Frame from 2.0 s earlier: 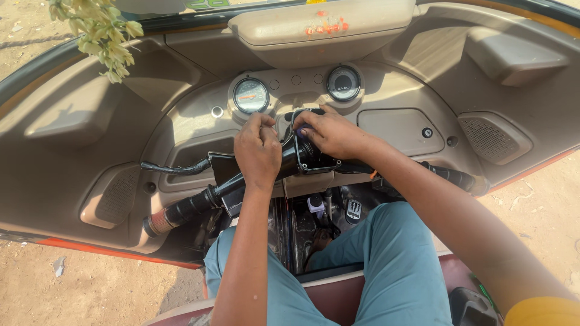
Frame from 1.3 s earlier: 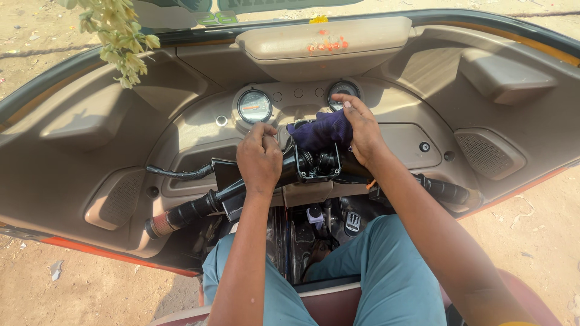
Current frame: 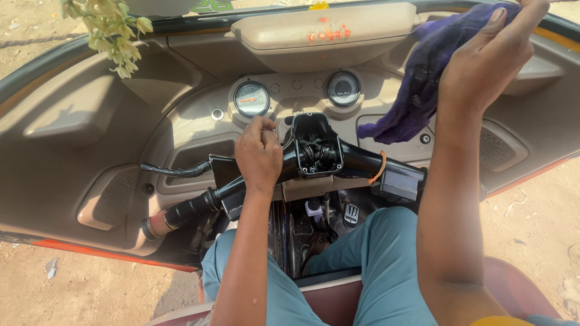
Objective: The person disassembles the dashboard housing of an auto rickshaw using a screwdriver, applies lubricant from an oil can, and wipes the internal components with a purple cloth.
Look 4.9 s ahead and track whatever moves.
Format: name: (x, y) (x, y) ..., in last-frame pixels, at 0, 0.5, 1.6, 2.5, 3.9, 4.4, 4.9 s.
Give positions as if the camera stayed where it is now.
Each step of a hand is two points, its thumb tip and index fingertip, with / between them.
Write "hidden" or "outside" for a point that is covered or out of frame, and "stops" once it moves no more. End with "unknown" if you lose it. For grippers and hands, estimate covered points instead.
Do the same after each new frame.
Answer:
purple cloth: (426, 77) (317, 119) (314, 119) hidden (317, 114) (306, 122) (294, 131)
right hand: (464, 18)/(468, 3) (308, 145)/(291, 120) (298, 139)/(282, 119) (297, 142)/(276, 126) (300, 137)/(281, 124) (306, 138)/(289, 132) (299, 133)/(289, 124)

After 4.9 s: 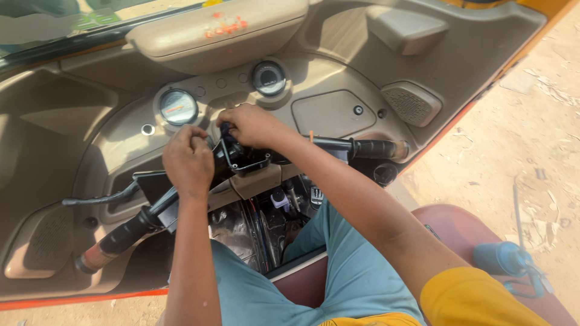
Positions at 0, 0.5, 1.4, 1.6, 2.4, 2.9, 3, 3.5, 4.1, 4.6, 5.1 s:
purple cloth: (227, 129) (227, 128) hidden hidden hidden hidden hidden hidden (247, 111) (306, 75) (239, 117)
right hand: (232, 131)/(220, 123) (237, 130)/(232, 126) (242, 134)/(238, 135) (243, 134)/(239, 135) (246, 133)/(241, 135) (250, 130)/(244, 130) (249, 130)/(243, 129) (248, 131)/(243, 131) (256, 90)/(252, 89) (333, 57)/(314, 45) (252, 131)/(241, 127)

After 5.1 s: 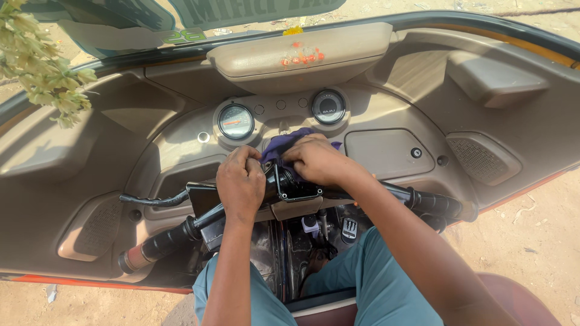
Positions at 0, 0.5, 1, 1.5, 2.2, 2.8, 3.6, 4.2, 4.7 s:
purple cloth: (288, 145) (274, 144) (276, 147) stops
right hand: (300, 161)/(288, 155) (291, 153)/(291, 154) (291, 153)/(291, 152) (294, 158)/(294, 153) (297, 158)/(292, 157) (297, 160)/(286, 157) (294, 165)/(282, 156) (295, 165)/(285, 159) (299, 164)/(290, 163)

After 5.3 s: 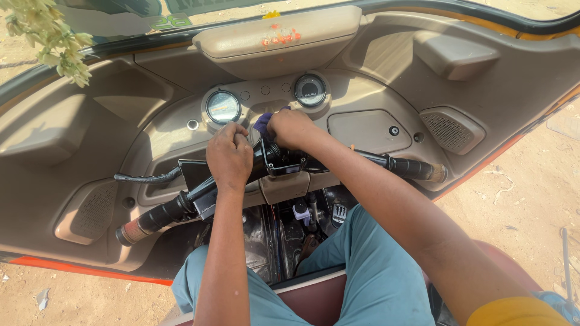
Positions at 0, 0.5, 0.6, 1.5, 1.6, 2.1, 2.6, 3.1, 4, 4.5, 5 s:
purple cloth: (264, 123) (264, 123) (263, 121) (264, 126) (264, 124) (385, 59) (306, 136) (299, 131) (303, 133) (267, 127) (295, 104)
right hand: (282, 139)/(274, 136) (281, 139)/(273, 136) (281, 140)/(272, 137) (284, 141)/(279, 137) (282, 139)/(276, 136) (398, 50)/(381, 42) (252, 138)/(262, 107) (246, 123)/(261, 110) (251, 116)/(266, 109) (254, 109)/(267, 104) (318, 88)/(313, 81)

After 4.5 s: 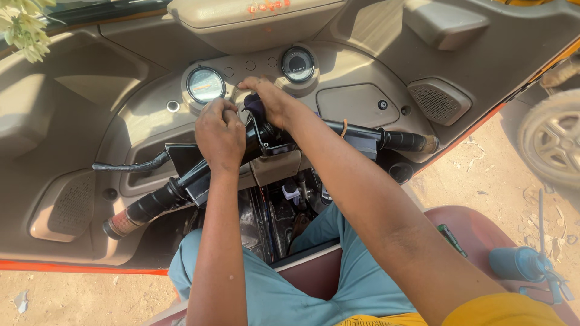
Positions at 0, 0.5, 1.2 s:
purple cloth: (255, 106) (286, 79) (252, 101)
right hand: (240, 86)/(253, 82) (311, 61)/(305, 53) (281, 129)/(272, 123)

